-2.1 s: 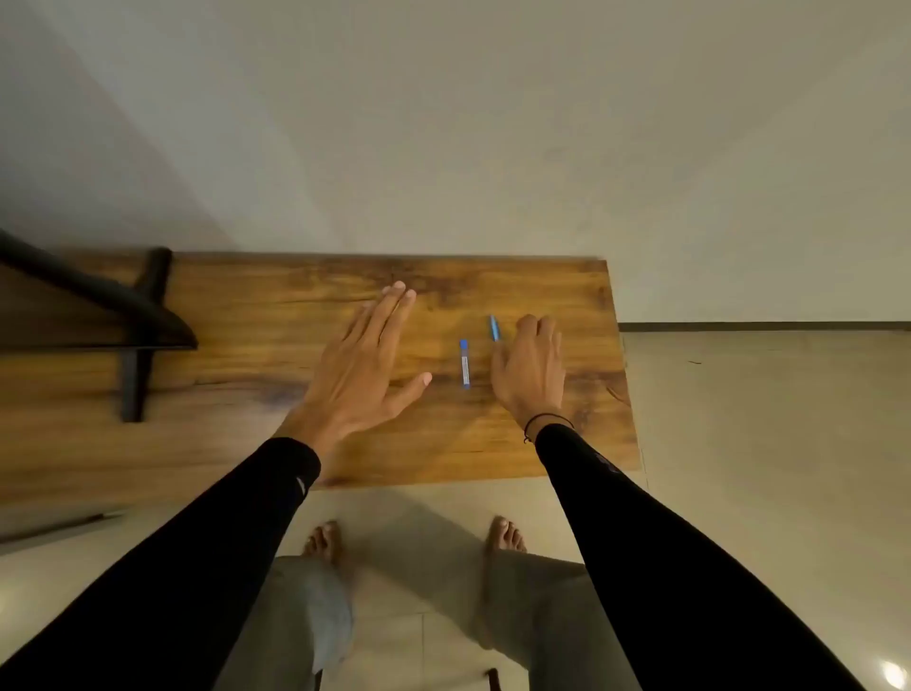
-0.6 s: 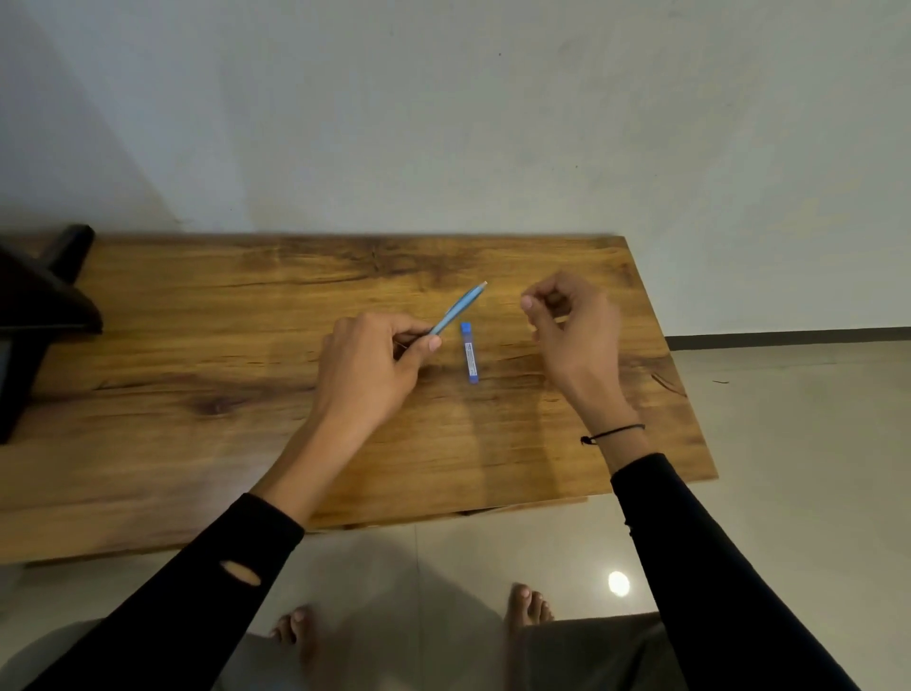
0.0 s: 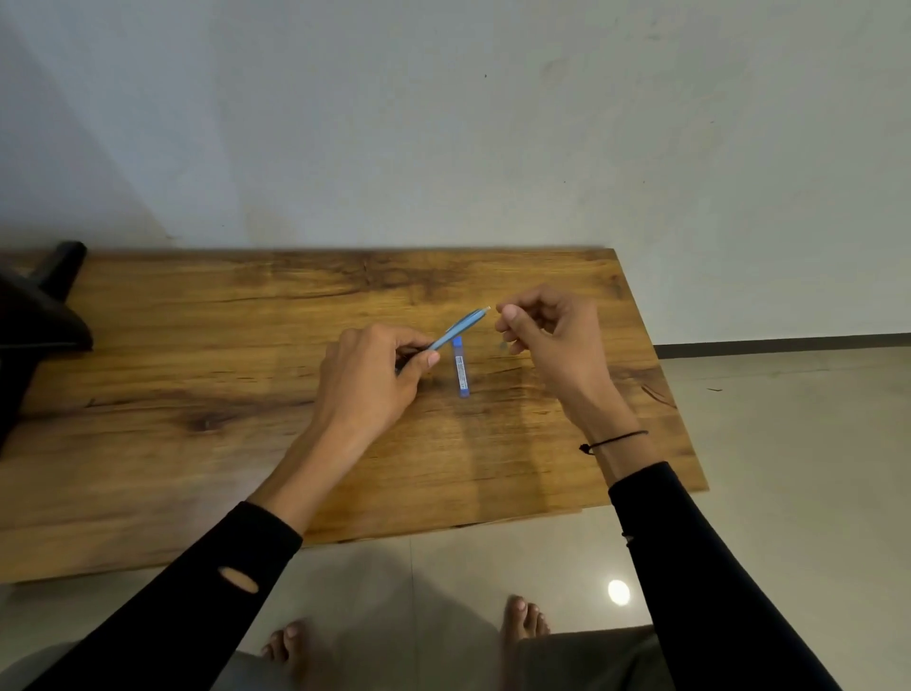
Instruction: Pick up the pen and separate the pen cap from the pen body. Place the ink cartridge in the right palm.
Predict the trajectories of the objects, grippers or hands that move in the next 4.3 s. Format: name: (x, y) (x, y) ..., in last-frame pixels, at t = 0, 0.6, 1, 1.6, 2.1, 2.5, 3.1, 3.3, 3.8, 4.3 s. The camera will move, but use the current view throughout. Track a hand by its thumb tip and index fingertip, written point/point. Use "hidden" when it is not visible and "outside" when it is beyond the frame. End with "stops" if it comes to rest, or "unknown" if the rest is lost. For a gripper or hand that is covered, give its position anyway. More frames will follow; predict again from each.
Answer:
blue pen (mechanical pencil): (440, 342) (440, 347) (441, 346) (516, 348) (537, 395) (533, 420) (533, 420) (533, 420) (533, 420) hidden
translucent refill tube: (461, 370) (461, 370) (461, 370) (461, 370) (461, 370) (442, 354) (445, 346) (434, 345) (421, 330) (471, 334)
small blue tube cap: (457, 342) (457, 342) (457, 342) (457, 342) (457, 342) (464, 333) (468, 332) (486, 322) (464, 380) (464, 380)
tiny white eraser plug: (488, 308) (529, 349) (519, 362) stops
left hand: (436, 350)/(436, 335) (436, 352)/(434, 338) (447, 347)/(447, 336) (511, 347)/(502, 357) (472, 364)/(440, 359) (438, 357)/(431, 354) (457, 335)/(443, 342) (448, 332)/(434, 340) (439, 315)/(434, 310) (485, 335)/(501, 312)
right hand: (510, 308)/(506, 309) (533, 342)/(536, 350) (527, 320)/(535, 336) (525, 316)/(525, 327) (517, 357)/(544, 374) (520, 301)/(530, 319) (472, 320)/(472, 339) (490, 311)/(490, 331) (514, 279)/(487, 308) (588, 268)/(494, 247)

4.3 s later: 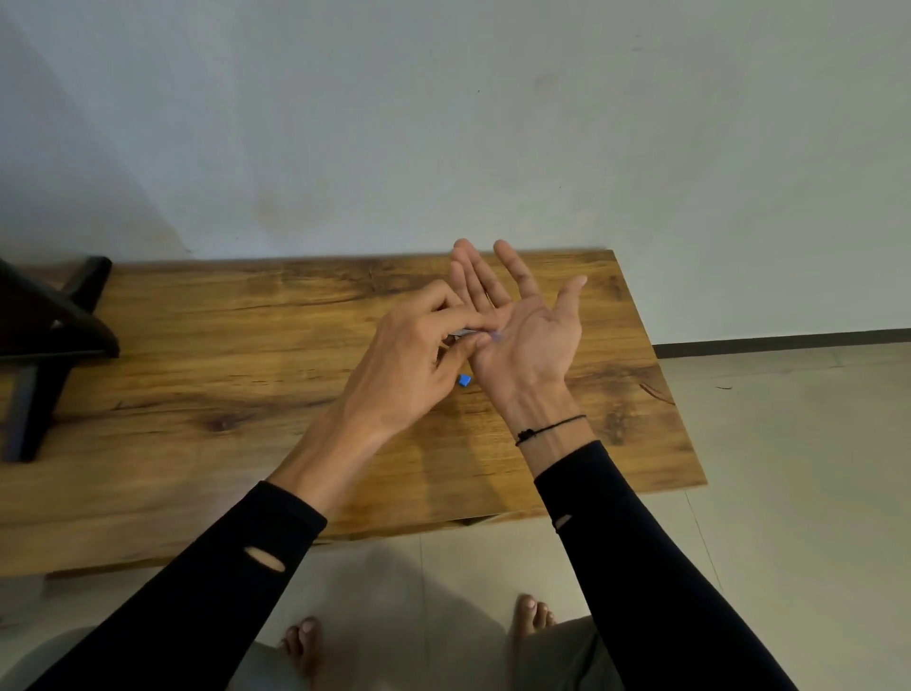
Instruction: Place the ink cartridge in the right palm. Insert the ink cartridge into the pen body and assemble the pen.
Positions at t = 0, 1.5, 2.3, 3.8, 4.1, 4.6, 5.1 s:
blue pen (mechanical pencil): hidden hidden hidden (552, 365) (505, 284) (493, 289) (492, 300)
translucent refill tube: (468, 335) (425, 321) (425, 359) stops
left hand: (482, 336)/(497, 313) (457, 317)/(457, 307) (455, 304)/(454, 288) (440, 299)/(443, 304) (426, 294)/(423, 302) (437, 306)/(434, 315) (436, 313)/(431, 323)
right hand: (580, 270)/(491, 251) (614, 262)/(517, 238) (607, 256)/(510, 238) (536, 326)/(546, 333) (489, 295)/(486, 308) (474, 305)/(483, 306) (473, 310)/(483, 311)

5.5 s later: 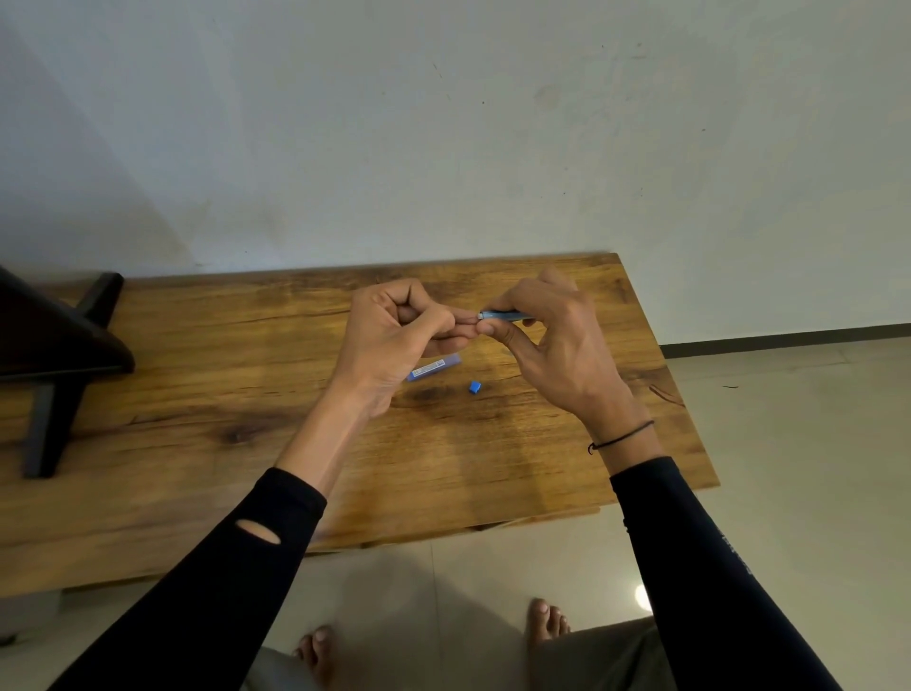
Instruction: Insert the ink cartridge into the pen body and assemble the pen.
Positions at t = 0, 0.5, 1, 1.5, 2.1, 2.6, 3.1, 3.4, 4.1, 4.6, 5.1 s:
blue pen (mechanical pencil): (510, 315) (509, 317) (510, 315) (508, 316) (512, 312) (505, 309) (459, 307) (443, 312) (464, 299) (460, 319) (449, 330)
tiny white eraser plug: (528, 367) (528, 367) (528, 367) (528, 367) (528, 367) (528, 367) (528, 367) (528, 367) (497, 298) (490, 302) (488, 310)
left hand: (447, 319)/(443, 331) (448, 320)/(443, 332) (449, 318)/(446, 329) (449, 318)/(445, 329) (480, 331)/(474, 308) (479, 316)/(472, 286) (449, 279)/(451, 268) (446, 275)/(451, 265) (470, 298)/(476, 285) (481, 314)/(485, 296) (478, 322)/(479, 304)
right hand: (483, 319)/(493, 318) (482, 320)/(493, 318) (482, 317)/(492, 317) (482, 318)/(492, 319) (485, 315)/(491, 312) (484, 305)/(477, 290) (498, 308)/(491, 290) (537, 360)/(519, 351) (500, 289)/(504, 293) (496, 294)/(500, 294) (490, 304)/(496, 307)

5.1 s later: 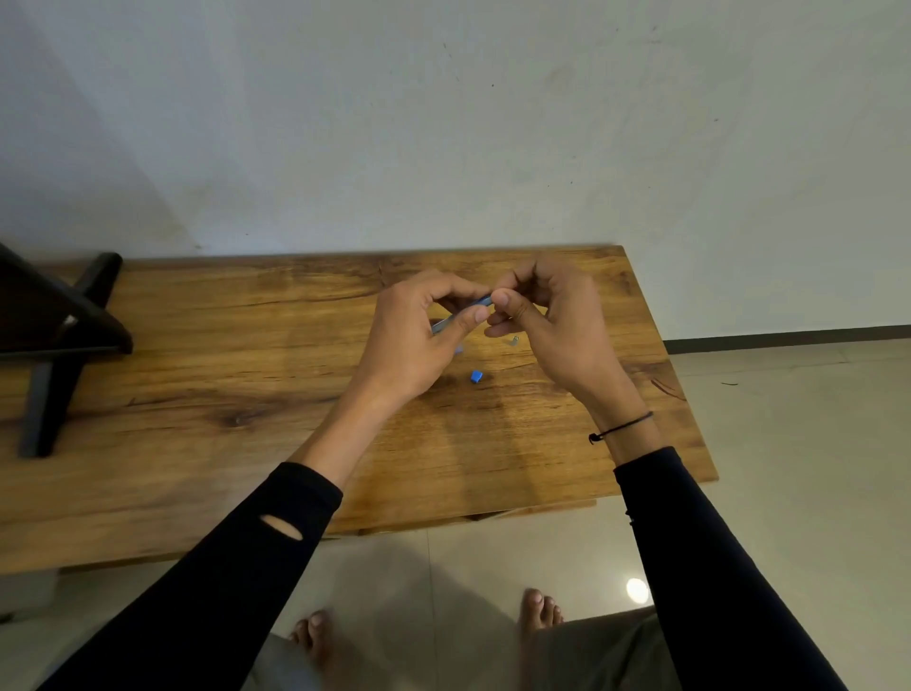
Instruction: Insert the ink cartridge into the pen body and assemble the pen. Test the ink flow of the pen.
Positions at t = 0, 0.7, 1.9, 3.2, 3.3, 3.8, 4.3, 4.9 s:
blue pen (mechanical pencil): (453, 318) (449, 315) (462, 320) (602, 280) (594, 282) (777, 18) outside outside
tiny translucent pen cap: (511, 341) (512, 341) (500, 304) (676, 257) (659, 259) outside hidden hidden
left hand: (483, 310)/(484, 292) (475, 305)/(483, 290) (486, 319)/(490, 294) (524, 319)/(527, 310) (523, 304)/(527, 305) (500, 190)/(512, 205) (470, 181)/(501, 179) (468, 174)/(510, 167)
right hand: (495, 292)/(501, 295) (523, 349)/(513, 342) (493, 308)/(506, 287) (671, 247)/(647, 261) (657, 249)/(623, 265) outside/(837, 34) outside outside

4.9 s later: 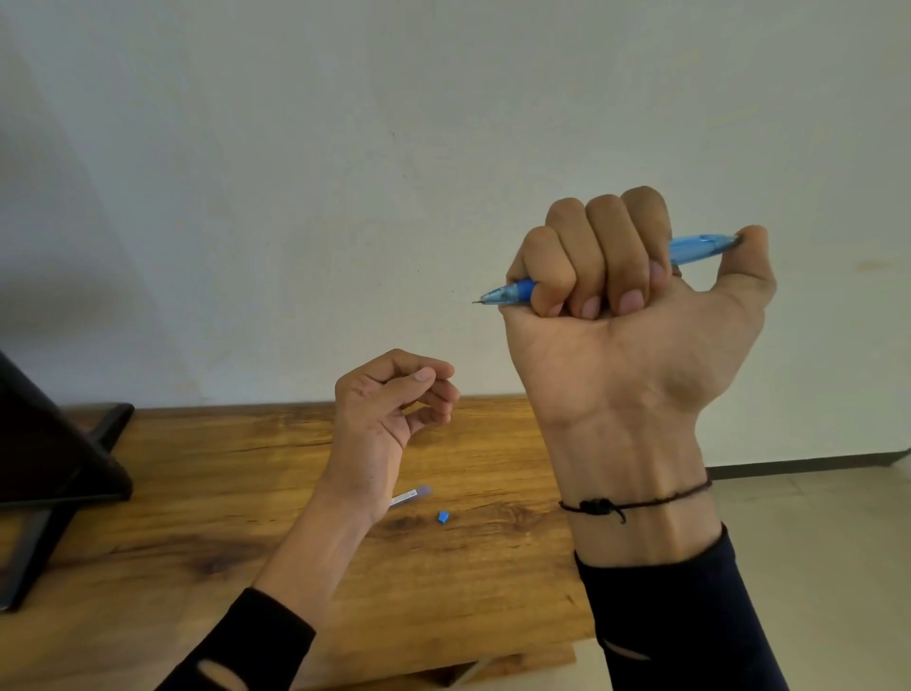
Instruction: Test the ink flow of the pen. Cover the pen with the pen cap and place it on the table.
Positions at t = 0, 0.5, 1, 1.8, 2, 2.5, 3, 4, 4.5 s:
blue pen (mechanical pencil): (609, 271) (601, 278) (559, 286) (470, 421) (470, 440) (472, 487) (460, 495) stops
translucent refill tube: (407, 496) (407, 496) (407, 496) (407, 496) (407, 496) (407, 496) (410, 492) (422, 488) (428, 481)
small blue tube cap: (443, 516) (443, 516) (443, 516) (443, 516) (443, 516) (443, 516) (440, 515) (449, 469) (447, 455)
tiny translucent pen cap: (732, 241) (721, 247) (608, 210) (470, 336) (473, 363) (467, 445) (469, 443) hidden hidden
left hand: (426, 374)/(453, 372) (421, 377)/(446, 376) (416, 381)/(440, 378) (471, 428)/(481, 436) (475, 450)/(483, 457) (423, 486)/(409, 469) (420, 479)/(403, 481) (431, 468)/(436, 471) (431, 459)/(434, 463)
right hand: (735, 220)/(654, 290) (721, 226)/(644, 299) (602, 220)/(567, 236) (461, 371)/(465, 389) (464, 412)/(479, 422) (459, 482)/(488, 470) (449, 511)/(447, 494) (450, 465)/(459, 459) (448, 457)/(451, 452)

